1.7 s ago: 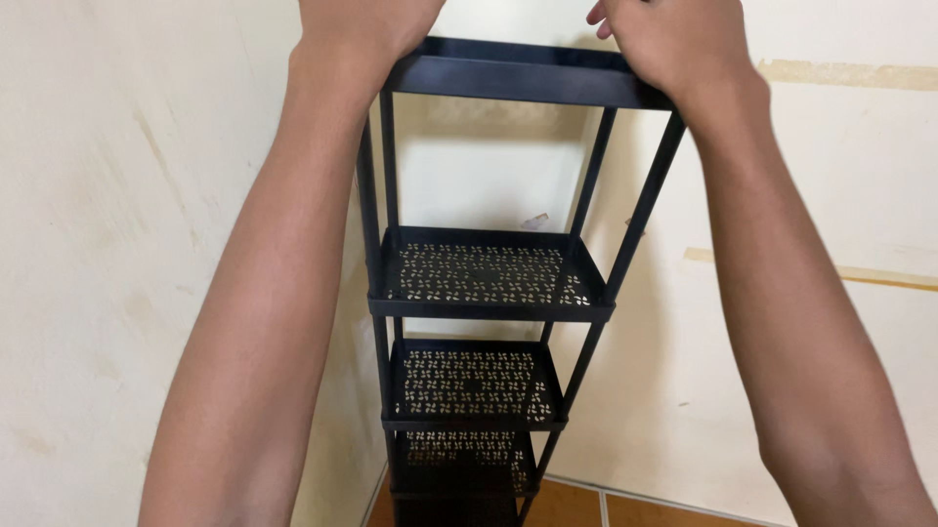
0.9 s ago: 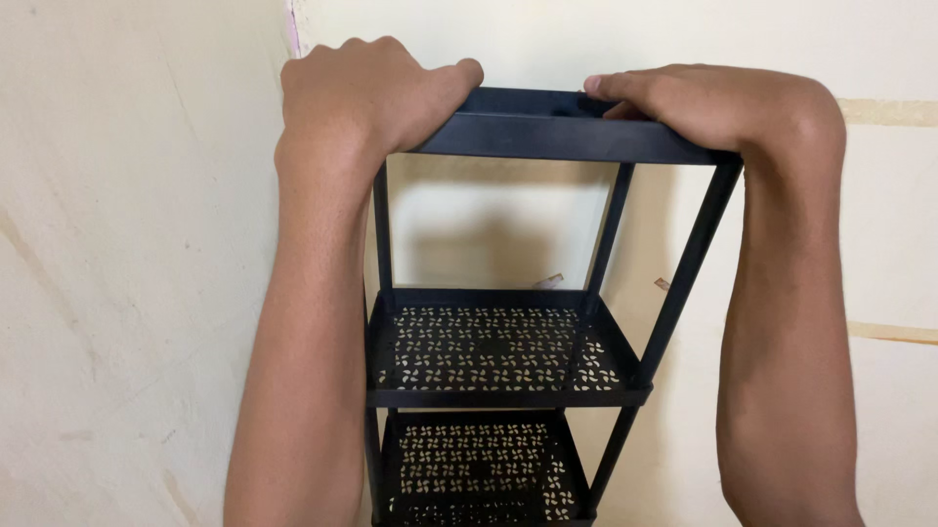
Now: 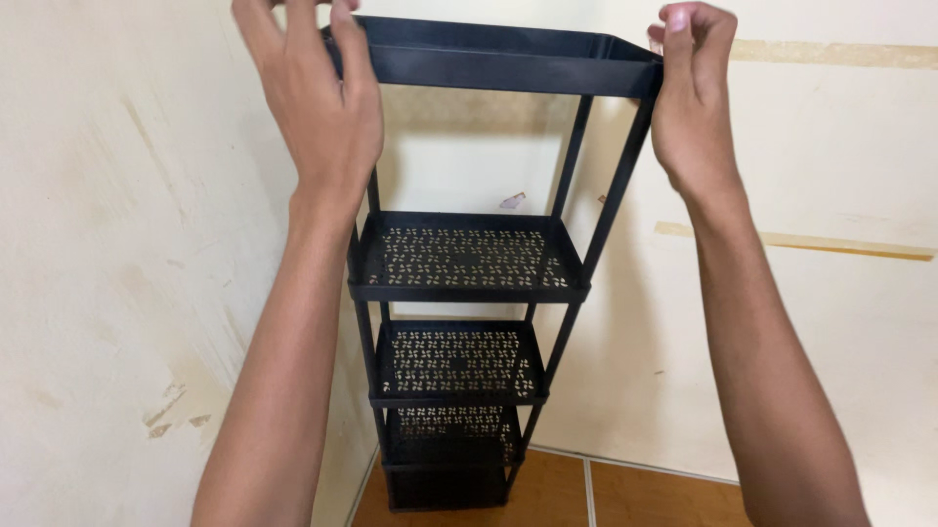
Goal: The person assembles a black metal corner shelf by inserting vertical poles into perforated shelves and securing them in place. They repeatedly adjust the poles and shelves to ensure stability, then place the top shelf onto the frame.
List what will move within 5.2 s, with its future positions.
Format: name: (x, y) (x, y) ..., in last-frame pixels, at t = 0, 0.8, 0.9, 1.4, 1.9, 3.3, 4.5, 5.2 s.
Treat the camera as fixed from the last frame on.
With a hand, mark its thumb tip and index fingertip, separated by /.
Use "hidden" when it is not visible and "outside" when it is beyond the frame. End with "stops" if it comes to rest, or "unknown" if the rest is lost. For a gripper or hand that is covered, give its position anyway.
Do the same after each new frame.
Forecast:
black five-tier shelf rack: (457, 362) (433, 382) (432, 380) (435, 386) (441, 382) (472, 375) (462, 382) (460, 372)
right hand: (674, 23)/(661, 17) (572, 250)/(561, 236) (569, 249)/(554, 240) (555, 250)/(538, 268) (556, 264)/(537, 275) (582, 252)/(575, 223) (499, 253)/(496, 238) (491, 263)/(494, 223)

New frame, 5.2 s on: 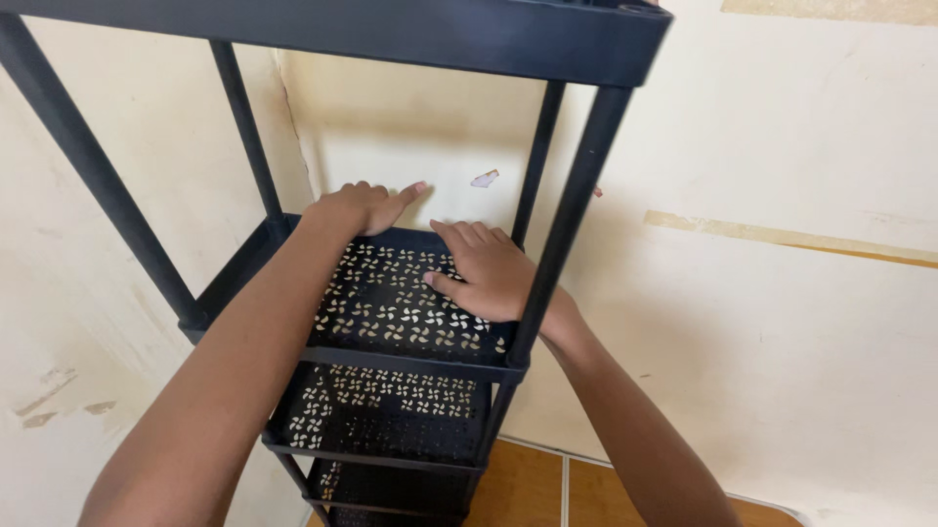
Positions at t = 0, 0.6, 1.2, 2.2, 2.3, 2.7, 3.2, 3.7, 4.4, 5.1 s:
black five-tier shelf rack: (390, 403) (375, 417) (364, 424) (398, 490) (398, 499) (411, 475) (388, 456) (298, 377) (348, 372) (374, 377)
left hand: (421, 183)/(389, 205) (364, 285)/(353, 280) (330, 331)/(367, 300) (279, 274)/(266, 219) (306, 269)/(305, 215) (376, 251)/(402, 234) (139, 175)/(173, 168) (143, 160)/(190, 168) (199, 144)/(185, 114) (373, 218)/(347, 198)
right hand: (429, 273)/(439, 222) (447, 225)/(435, 208) (565, 169)/(540, 169) (449, 216)/(445, 190) (452, 202)/(454, 183) (514, 172)/(508, 229) (538, 167)/(556, 234) (486, 177)/(486, 248) (495, 192)/(487, 259) (412, 239)/(437, 227)

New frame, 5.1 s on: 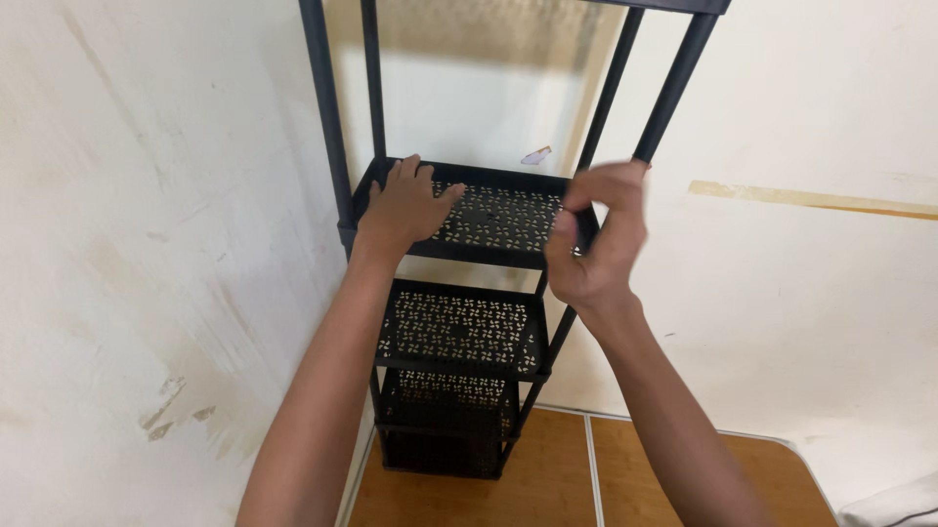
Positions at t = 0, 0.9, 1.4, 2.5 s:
black five-tier shelf rack: (460, 331) (483, 327) (472, 327) (467, 349)
left hand: (458, 184)/(424, 167) (395, 216)/(387, 191) (366, 297)/(361, 279) (427, 382)/(420, 377)
right hand: (564, 191)/(579, 180) (554, 267)/(561, 242) (558, 302)/(540, 312) (551, 374)/(548, 360)

